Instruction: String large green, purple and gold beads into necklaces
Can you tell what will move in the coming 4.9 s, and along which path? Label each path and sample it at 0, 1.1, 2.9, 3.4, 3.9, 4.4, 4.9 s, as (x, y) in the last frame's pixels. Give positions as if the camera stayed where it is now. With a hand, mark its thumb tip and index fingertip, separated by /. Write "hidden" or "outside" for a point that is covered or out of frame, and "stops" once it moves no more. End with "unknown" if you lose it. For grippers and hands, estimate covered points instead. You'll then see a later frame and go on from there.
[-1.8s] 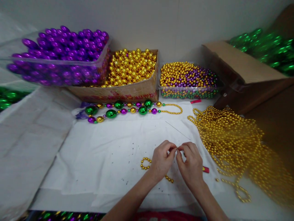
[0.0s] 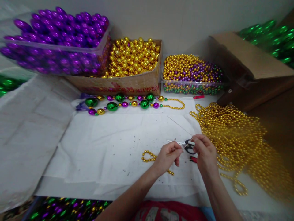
thin white thread: (187, 143) (194, 139) hidden hidden hidden (293, 127) (258, 141)
left hand: (184, 151)/(181, 152) (176, 151)/(173, 153) (155, 152)/(150, 156) (155, 145)/(154, 150) (154, 137)/(155, 140) (161, 137)/(161, 140) (185, 162)/(188, 167)
right hand: (194, 138)/(193, 139) (214, 129)/(212, 132) unknown

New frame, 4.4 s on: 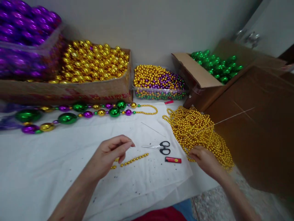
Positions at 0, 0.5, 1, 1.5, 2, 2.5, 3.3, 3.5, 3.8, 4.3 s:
black-handled scissors: (161, 147) (161, 147) (161, 147) (161, 147) (161, 147) (160, 149) (182, 179) (177, 181) (178, 184) (173, 183)
thin white thread: (225, 120) (208, 133) (188, 149) (165, 168) (163, 166) (161, 166) (156, 166) (155, 166) (156, 164) (159, 170)
left hand: (132, 145)/(133, 148) (157, 164)/(160, 169) (153, 169)/(154, 175) (155, 177)/(158, 176) (153, 173)/(152, 179) (147, 166)/(148, 170) (151, 163)/(152, 168) (152, 163)/(153, 169) (153, 162)/(154, 167) (157, 167)/(157, 172)
right hand: (192, 152)/(192, 158) (162, 160)/(154, 158) (156, 167)/(151, 167) (158, 174)/(158, 178) (173, 154)/(174, 159) (168, 152)/(163, 151) (188, 192)/(178, 174) (181, 196)/(173, 183) (182, 202)/(175, 188) (172, 197)/(168, 181)

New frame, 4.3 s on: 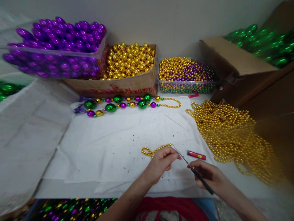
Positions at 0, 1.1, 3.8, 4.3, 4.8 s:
black-handled scissors: (195, 173) (167, 129) (169, 125) stops
short gold bead strand: (151, 152) (151, 152) (268, 121) (187, 146) (171, 156)
thin white thread: (181, 158) hidden outside (291, 117) hidden
left hand: (179, 155)/(179, 159) (173, 159)/(172, 165) unknown
right hand: (194, 185)/(189, 170) (169, 131)/(170, 128) (221, 141)/(216, 144) (154, 145)/(152, 150) (175, 151)/(169, 146)

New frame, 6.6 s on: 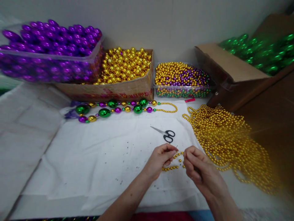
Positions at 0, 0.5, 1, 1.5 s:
long thin needle: (171, 157) (167, 161) (163, 171) (167, 166)
thin white thread: (182, 152) (177, 153) (174, 154) (174, 155)
left hand: (177, 152)/(177, 152) (174, 155)/(174, 156) (174, 158)/(174, 157) (174, 160)/(173, 158)
right hand: (188, 154)/(187, 161) (179, 154)/(177, 157) (177, 157)/(174, 163) (176, 158)/(175, 165)

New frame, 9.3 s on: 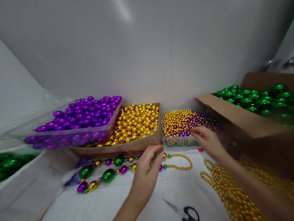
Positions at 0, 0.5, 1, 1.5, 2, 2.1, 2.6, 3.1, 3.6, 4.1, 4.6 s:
handful of small gold beads: hidden hidden (187, 122) (178, 145) (182, 169) (182, 172) (185, 179) (196, 191) (196, 196) (196, 201) (198, 207)
handful of small purple beads: hidden hidden hidden hidden hidden hidden hidden hidden (186, 131) (186, 133) (205, 134)

